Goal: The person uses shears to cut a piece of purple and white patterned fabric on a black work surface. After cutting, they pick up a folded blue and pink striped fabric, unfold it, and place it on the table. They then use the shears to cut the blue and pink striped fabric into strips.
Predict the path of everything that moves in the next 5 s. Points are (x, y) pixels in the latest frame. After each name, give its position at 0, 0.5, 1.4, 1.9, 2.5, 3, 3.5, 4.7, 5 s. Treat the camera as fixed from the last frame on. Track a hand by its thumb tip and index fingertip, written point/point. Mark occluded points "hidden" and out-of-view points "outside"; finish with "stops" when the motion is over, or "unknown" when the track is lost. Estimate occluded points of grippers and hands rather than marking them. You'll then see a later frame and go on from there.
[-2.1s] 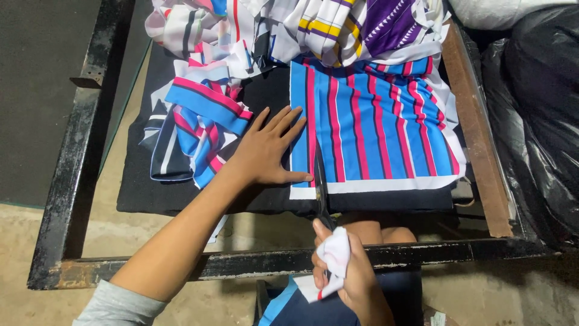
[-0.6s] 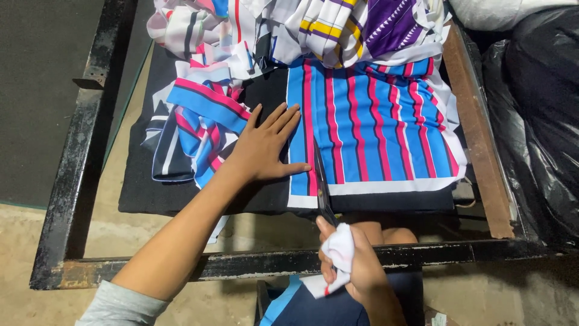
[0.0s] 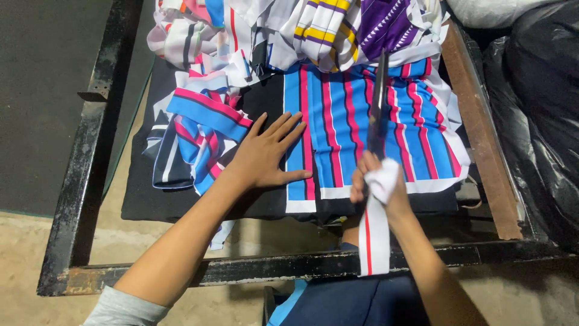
black shears with cloth-wrapped handle: (375, 138) (393, 126) (398, 152) (414, 155) (344, 241) (342, 224) (342, 217) (339, 226) (336, 214)
blue and pink striped fabric: (366, 132) (372, 129) (379, 139) stops
left hand: (312, 176)/(306, 125) (310, 181)/(307, 126) (318, 174)/(317, 137) (316, 181)/(313, 127) (313, 175)/(311, 122) stops
right hand: (369, 164)/(370, 176) (373, 140)/(368, 174) (377, 165)/(375, 195) (388, 176)/(386, 199) (370, 295)/(347, 307) (352, 243)/(348, 269) (332, 234)/(339, 254) (333, 248)/(342, 263) (324, 228)/(332, 250)

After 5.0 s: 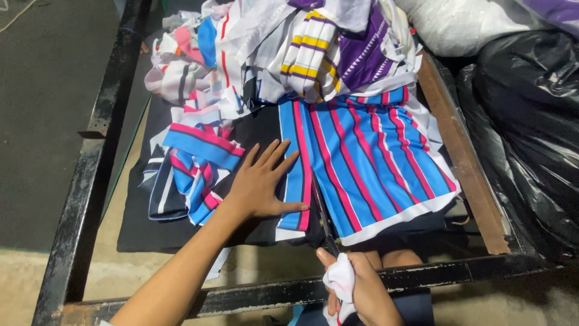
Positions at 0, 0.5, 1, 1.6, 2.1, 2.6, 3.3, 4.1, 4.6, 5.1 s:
black shears with cloth-wrapped handle: (328, 238) (325, 237) (326, 234) (325, 235) (330, 236) (323, 228) (318, 228) (353, 235) (331, 237) (329, 237)
left hand: (306, 208)/(299, 150) (306, 209)/(298, 151) (301, 188)/(295, 153) (302, 192)/(294, 153) (302, 187)/(291, 153) (301, 189)/(290, 145) (300, 191)/(290, 146) (300, 201)/(293, 152) (305, 219)/(288, 167) (303, 200)/(293, 148)
right hand: (317, 252)/(326, 274) (310, 250)/(319, 283) (314, 248)/(322, 279) (311, 250)/(320, 275) (322, 255)/(331, 279) (312, 241)/(319, 260) (307, 239)/(317, 273) (346, 253)/(350, 278) (328, 256)/(337, 283) (334, 259)/(336, 289)

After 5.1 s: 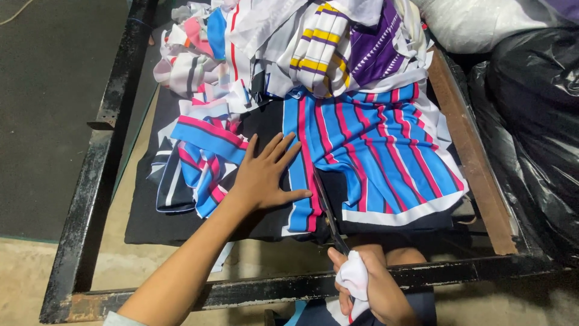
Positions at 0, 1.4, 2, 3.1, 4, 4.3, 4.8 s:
black shears with cloth-wrapped handle: (335, 233) (328, 226) (324, 215) (318, 207) (346, 233) (362, 236) (379, 162)
left hand: (310, 194)/(301, 142) (309, 198)/(294, 139) (309, 198)/(294, 139) (308, 200)/(293, 139) (271, 142)/(282, 132) (294, 167)/(286, 159) (290, 155)/(297, 152)
right hand: (340, 254)/(341, 284) (322, 244)/(330, 263) (310, 230)/(322, 266) (305, 221)/(312, 253) (360, 253)/(335, 280) (361, 271)/(360, 272) (357, 185)/(356, 200)

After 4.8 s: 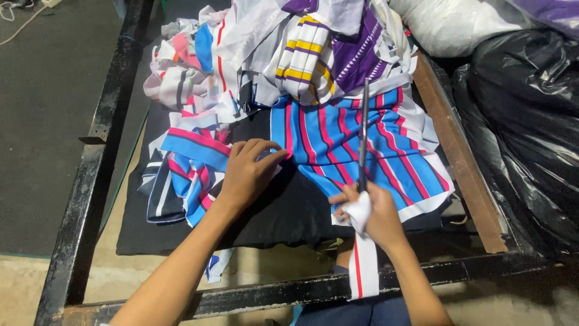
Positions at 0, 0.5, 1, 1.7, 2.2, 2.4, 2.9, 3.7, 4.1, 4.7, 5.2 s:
black shears with cloth-wrapped handle: (363, 165) (399, 159) (388, 158) (394, 200) (336, 251) (327, 250) (323, 246) (322, 239) (320, 239) (316, 231) (321, 239)
left hand: (278, 161)/(284, 158) (292, 187)/(300, 163) (292, 181)/(291, 155) (299, 190)/(293, 151) (299, 190)/(287, 146) (299, 190)/(281, 142) stops
right hand: (342, 188)/(343, 203) (366, 173)/(367, 184) (358, 178)/(356, 191) (370, 236)/(371, 241) (354, 281)/(366, 294) (338, 274)/(351, 291) (322, 266)/(327, 290) (316, 256)/(328, 281) (313, 259)/(325, 280) (308, 247)/(324, 294) (318, 258)/(325, 285)

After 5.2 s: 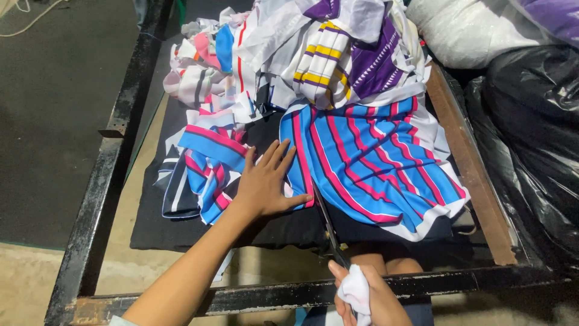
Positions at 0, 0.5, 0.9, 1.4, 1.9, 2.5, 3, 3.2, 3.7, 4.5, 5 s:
black shears with cloth-wrapped handle: (334, 245) (326, 227) (326, 227) (327, 232) (323, 220) (324, 225) (318, 212) (319, 213) (322, 216) (317, 211) (316, 210)
right hand: (331, 263)/(337, 290) (320, 240)/(328, 282) (319, 244)/(320, 283) (313, 247)/(325, 291) (313, 235)/(322, 270) (315, 242)/(322, 271) (307, 225)/(315, 265) (305, 226)/(314, 267) (316, 228)/(327, 259) (306, 224)/(313, 261) (305, 222)/(312, 260)

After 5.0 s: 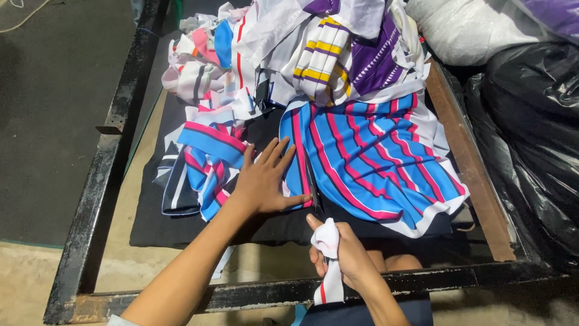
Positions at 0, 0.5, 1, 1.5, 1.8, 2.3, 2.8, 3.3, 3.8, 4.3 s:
black shears with cloth-wrapped handle: (318, 205) (316, 202) (314, 200) (356, 183) (375, 170) (403, 179) (381, 162) (384, 209) (388, 171) (403, 167)
left hand: (309, 197)/(295, 145) (308, 198)/(295, 145) (309, 198)/(295, 145) (272, 162)/(280, 146) (297, 184)/(290, 183) (305, 185)/(301, 151) (306, 188)/(294, 146) (306, 175)/(294, 140) (309, 195)/(312, 150) (316, 192)/(299, 145)
right hand: (306, 217)/(314, 255) (305, 213)/(314, 247) (303, 212)/(312, 243) (339, 205)/(329, 223) (351, 184)/(352, 190) (375, 193)/(373, 209) (355, 176)/(357, 175) (373, 233)/(379, 264) (370, 198)/(372, 215) (381, 184)/(374, 187)

